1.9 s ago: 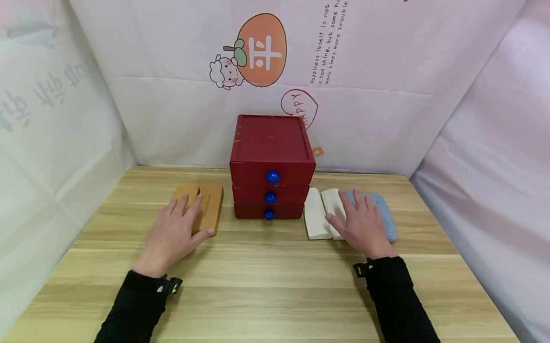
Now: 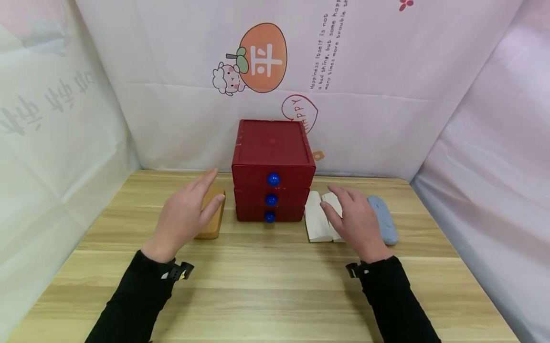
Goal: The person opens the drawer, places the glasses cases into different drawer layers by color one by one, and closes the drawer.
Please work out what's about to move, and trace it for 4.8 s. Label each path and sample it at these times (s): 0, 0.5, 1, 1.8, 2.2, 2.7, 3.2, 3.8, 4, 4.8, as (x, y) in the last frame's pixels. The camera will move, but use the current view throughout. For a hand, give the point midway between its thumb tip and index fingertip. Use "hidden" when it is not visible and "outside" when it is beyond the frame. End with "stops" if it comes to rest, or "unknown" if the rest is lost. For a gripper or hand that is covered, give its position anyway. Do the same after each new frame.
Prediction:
left hand: (225, 185) (236, 164) (243, 150) stops
right hand: (332, 197) (322, 194) (301, 194) (276, 188) (274, 185) (274, 185) (275, 187) (275, 191) (275, 193) (275, 197)

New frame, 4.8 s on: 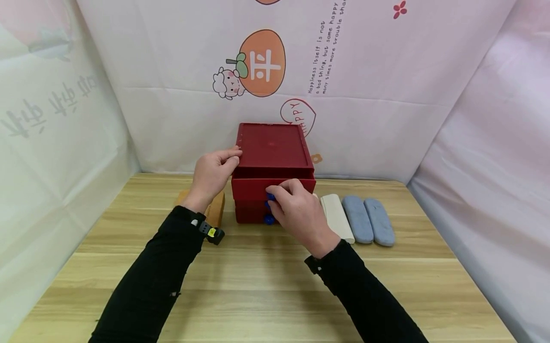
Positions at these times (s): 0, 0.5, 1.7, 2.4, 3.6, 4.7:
red drawer with blue knob: (273, 187) (274, 189) (274, 193) (274, 195) (275, 202) (274, 207)
right hand: (274, 198) (274, 200) (275, 207) (275, 210) (277, 218) (276, 226)

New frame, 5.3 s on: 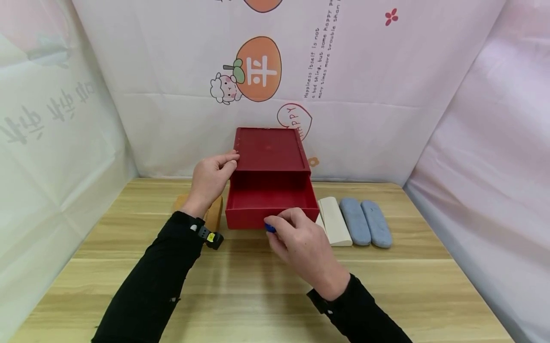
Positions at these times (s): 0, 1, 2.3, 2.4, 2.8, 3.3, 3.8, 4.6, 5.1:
right hand: (273, 229) (273, 234) (273, 244) (273, 245) (273, 246) (273, 246) (273, 245) (291, 235) (314, 219)

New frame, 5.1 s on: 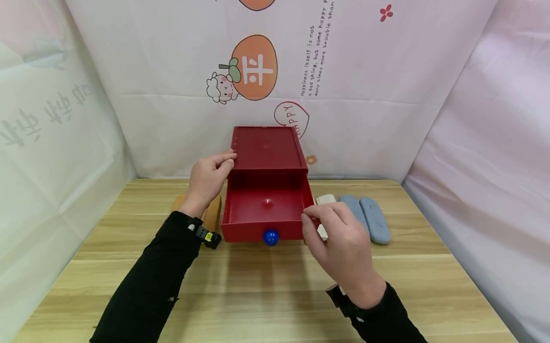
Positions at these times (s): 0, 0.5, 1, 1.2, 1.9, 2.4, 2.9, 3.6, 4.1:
right hand: (310, 217) (327, 200) (339, 189) (338, 191) (328, 203) (324, 212) (317, 217) (319, 231) (317, 231)

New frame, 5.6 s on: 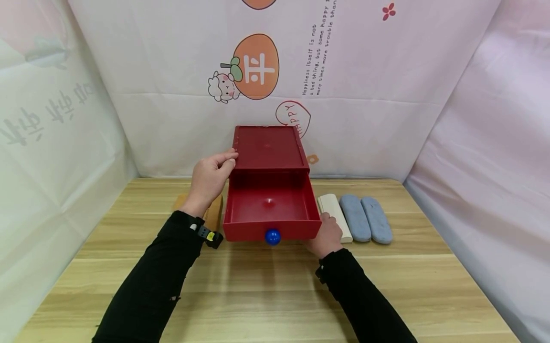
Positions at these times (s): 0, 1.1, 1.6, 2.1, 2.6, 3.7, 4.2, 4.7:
white glasses case: hidden hidden hidden (320, 210) (327, 199) (332, 169) (313, 172) (295, 182)
right hand: (315, 227) (307, 229) (309, 234) (316, 222) (328, 203) (340, 173) (323, 175) (308, 186)

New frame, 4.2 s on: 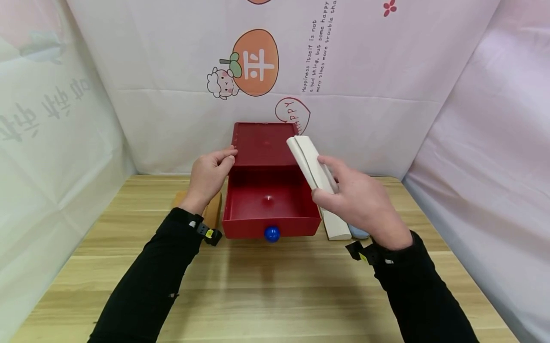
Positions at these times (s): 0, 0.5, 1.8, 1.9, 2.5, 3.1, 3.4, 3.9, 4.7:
white glasses case: (313, 170) (295, 180) (277, 189) (273, 189) (254, 187) (247, 187) (244, 188) stops
right hand: (323, 173) (308, 184) (284, 190) (280, 188) (262, 192) (253, 196) (249, 195) stops

